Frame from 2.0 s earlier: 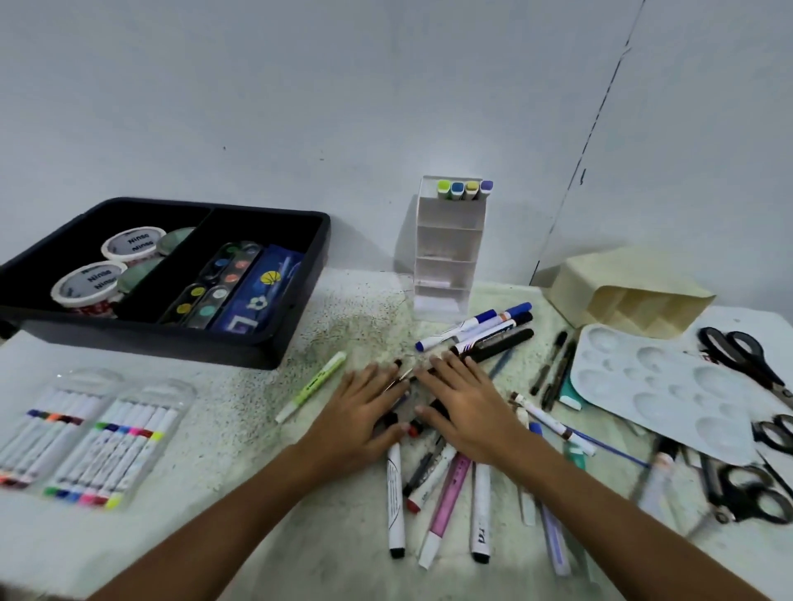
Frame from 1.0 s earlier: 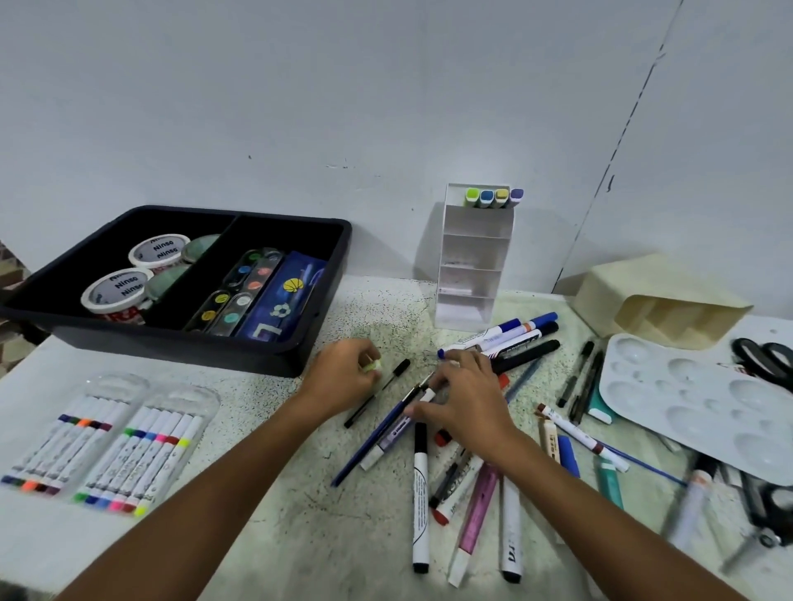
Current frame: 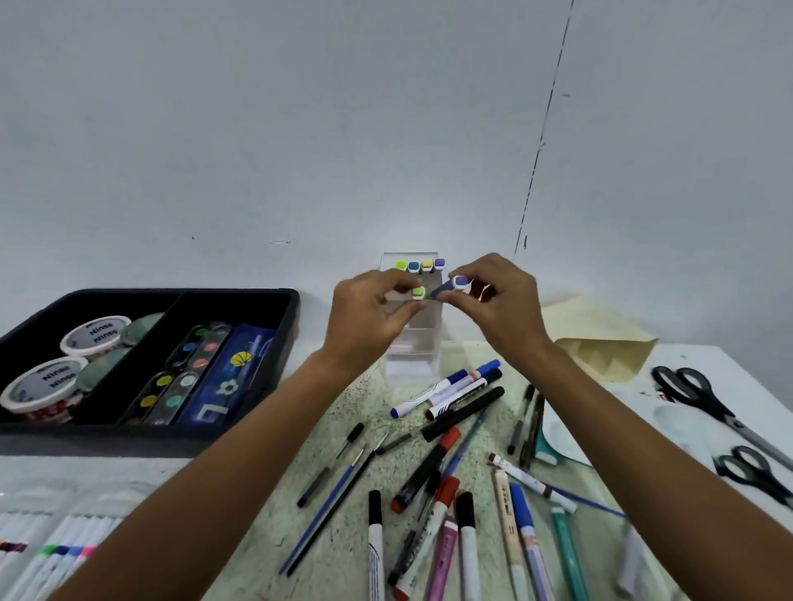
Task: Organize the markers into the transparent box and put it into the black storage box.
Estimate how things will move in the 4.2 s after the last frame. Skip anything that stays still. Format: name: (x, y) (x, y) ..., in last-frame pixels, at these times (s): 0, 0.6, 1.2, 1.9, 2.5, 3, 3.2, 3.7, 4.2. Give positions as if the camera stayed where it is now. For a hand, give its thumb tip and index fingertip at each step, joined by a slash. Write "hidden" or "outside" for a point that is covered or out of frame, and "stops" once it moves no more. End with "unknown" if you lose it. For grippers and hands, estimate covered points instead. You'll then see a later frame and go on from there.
purple highlighter: (451, 286) (436, 295) stops
left hand: (422, 301)/(416, 285) (421, 300)/(422, 286) (418, 297)/(419, 289) (399, 325)/(406, 299) (402, 524)/(396, 467) (393, 507)/(392, 470) (433, 533)/(426, 487) (448, 577)/(435, 526) (449, 586)/(438, 495)
right hand: (441, 293)/(451, 284) (428, 297)/(425, 287) (433, 293)/(424, 288) (444, 307)/(440, 277) (421, 525)/(422, 489) (447, 498)/(428, 476) (515, 513)/(496, 494) (519, 537)/(504, 508) (498, 554)/(488, 455)

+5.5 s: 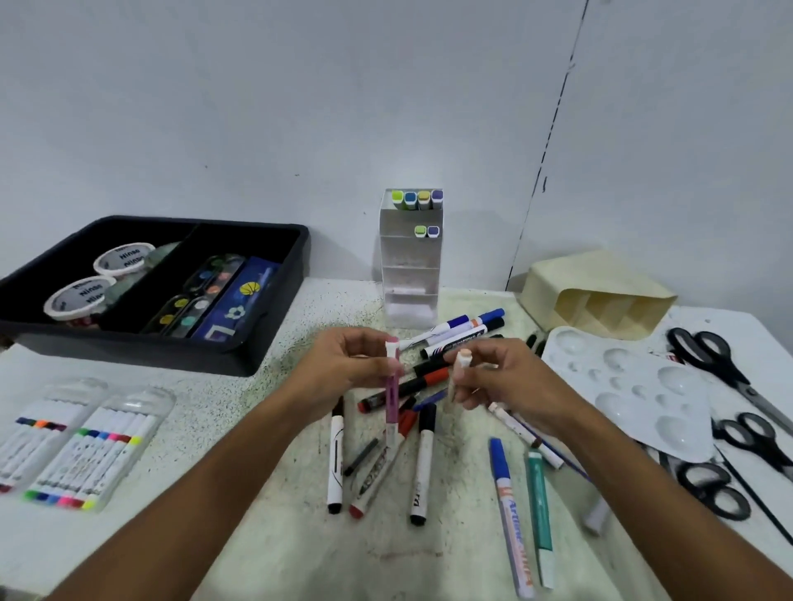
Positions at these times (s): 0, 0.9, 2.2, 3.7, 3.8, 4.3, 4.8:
magenta highlighter: (392, 392) (391, 220) (395, 227) stops
peach highlighter: (460, 374) (408, 217) (406, 226) stops
left hand: (395, 370)/(397, 349) (393, 225)/(396, 210) (391, 224)/(391, 220) (420, 275)/(408, 228) (419, 276)/(410, 231) (397, 274)/(385, 225) (383, 432)/(383, 385)
right hand: (454, 375)/(446, 364) (404, 225)/(403, 210) (406, 219)/(426, 213) (438, 237)/(416, 214) (438, 237)/(415, 214) (437, 239)/(421, 220) (390, 442)/(399, 414)

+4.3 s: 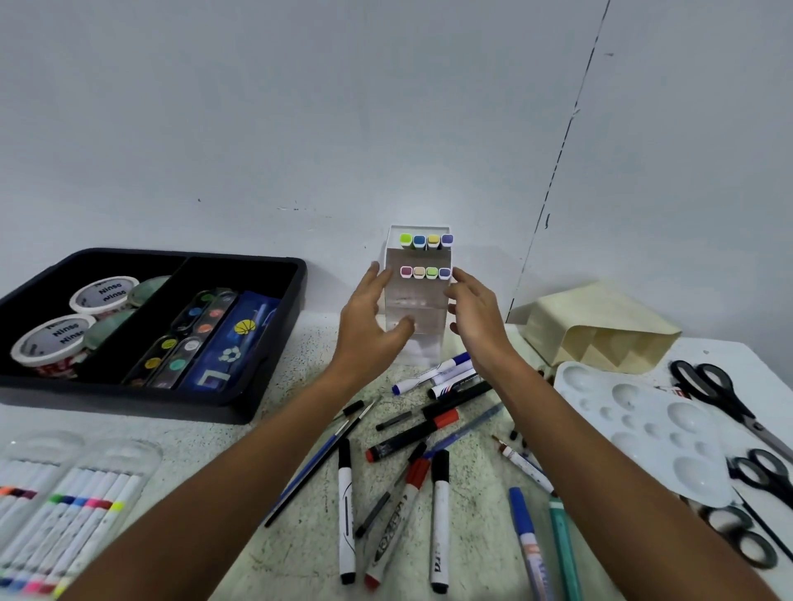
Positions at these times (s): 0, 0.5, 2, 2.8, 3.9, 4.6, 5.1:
white paint palette: (644, 431) (644, 431) (644, 431) (644, 431) (657, 433) outside outside
left hand: (408, 320)/(394, 270) (398, 492)/(393, 436) (512, 592)/(496, 509) (467, 577)/(462, 503) (598, 435)/(567, 392) outside/(751, 483) (693, 557)/(675, 475)
right hand: (448, 284)/(431, 265) (406, 505)/(411, 469) (560, 539)/(549, 511) (497, 515)/(495, 478) (685, 466)/(704, 449) outside (791, 553)/outside

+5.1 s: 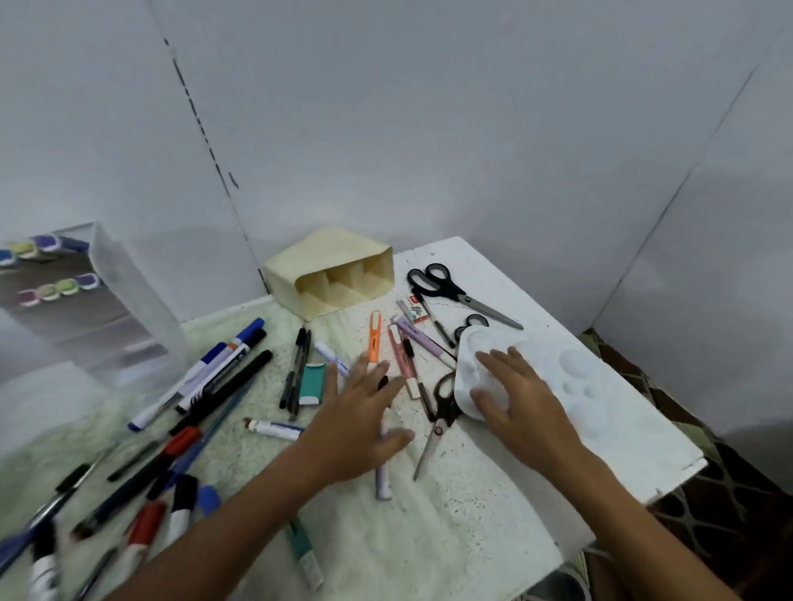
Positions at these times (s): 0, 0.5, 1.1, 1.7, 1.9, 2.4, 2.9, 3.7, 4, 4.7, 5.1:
teal highlighter: (302, 548) (302, 548) (302, 548) (302, 548) (294, 538) (252, 506) outside (4, 334) (45, 332) (98, 323) (97, 323)
periwinkle blue highlighter: (332, 358) (332, 358) (339, 367) (330, 372) (332, 383) (308, 377) (104, 338) (98, 320) (95, 319) (116, 318) (116, 317)
white paint palette: (535, 382) (493, 379) stops
thin white marker with brown band: (275, 429) (283, 452) (270, 462) (258, 479) stops
left hand: (413, 431)/(405, 369) (310, 482)/(304, 410) (283, 492)/(272, 450) (300, 510)/(264, 461) (299, 513)/(267, 469) (246, 488)/(224, 450) (17, 372)/outside (31, 335)/outside (68, 340)/(53, 317) (100, 330)/(102, 310) (92, 327)/(97, 315)
right hand: (473, 387)/(476, 350) (375, 404)/(371, 393) (320, 348)/(322, 336) (306, 358)/(301, 341) (309, 365)/(298, 340) (300, 362)/(288, 341) (134, 324)/(117, 317) (106, 324)/(87, 310) (100, 324)/(88, 308) (126, 329)/(121, 316) (124, 321)/(118, 313)

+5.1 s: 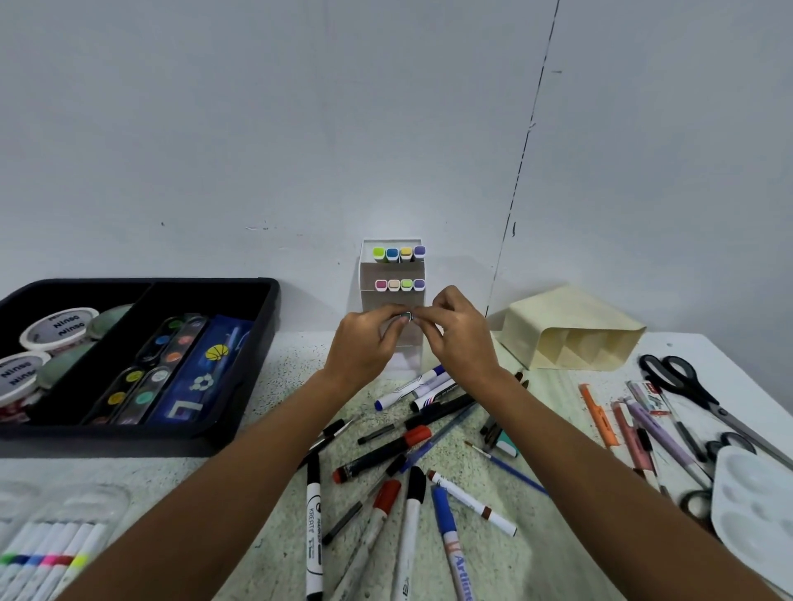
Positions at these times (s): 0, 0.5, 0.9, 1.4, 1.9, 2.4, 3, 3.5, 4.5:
orange highlighter: (600, 418) (600, 418) (600, 418) (600, 418) (609, 427) (577, 392) (387, 357) (364, 302) (381, 317)
lilac highlighter: (641, 399) (641, 399) (641, 399) (641, 399) (651, 404) (610, 386) (438, 327) (416, 302) (394, 317)
left hand: (400, 317)/(404, 309) (391, 345)/(395, 323) (540, 434)/(543, 426) (604, 406)/(584, 369) (608, 413)/(591, 383) (569, 378)/(569, 344) (383, 345)/(375, 303) (368, 309)/(367, 298) (363, 313)/(361, 298)
right hand: (419, 320)/(415, 312) (426, 335)/(420, 312) (592, 417)/(577, 400) (652, 430)/(617, 377) (647, 405)/(638, 391) (603, 369)/(597, 349) (444, 326)/(442, 311) (410, 310)/(407, 295) (407, 314)/(416, 299)

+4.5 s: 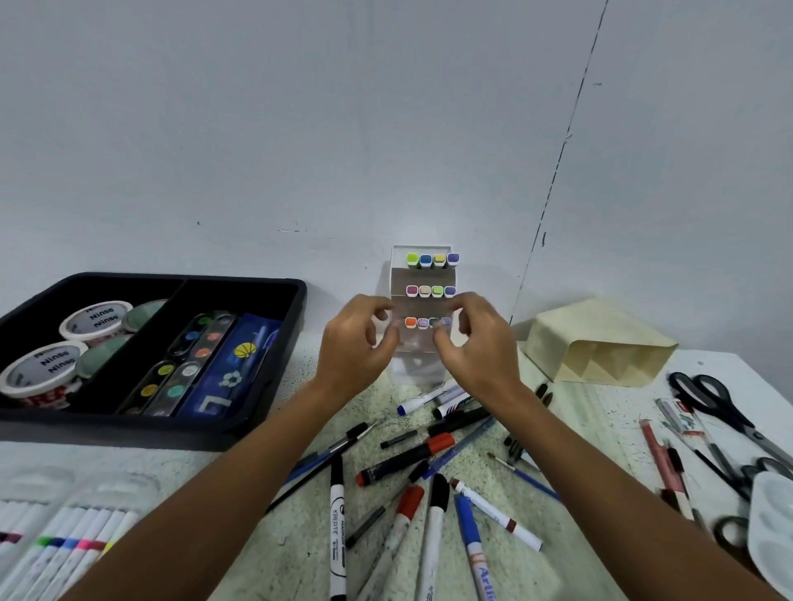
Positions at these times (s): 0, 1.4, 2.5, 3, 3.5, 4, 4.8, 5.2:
coral red highlighter: (664, 465) hidden (596, 434) (455, 341) (415, 318) (398, 321) (398, 321) hidden
left hand: (393, 318)/(391, 304) (406, 323)/(396, 303) (423, 419)/(391, 376) (410, 364)/(376, 299) (404, 354)/(394, 259) (395, 356)/(392, 262) (398, 321)/(395, 303) (408, 319)/(399, 312)
right hand: (437, 321)/(447, 306) (593, 399)/(596, 382) (561, 406)/(567, 397) (460, 339)/(470, 330) (410, 325)/(414, 310) (395, 320)/(397, 315) (438, 316)/(438, 308) (437, 319)/(440, 311)

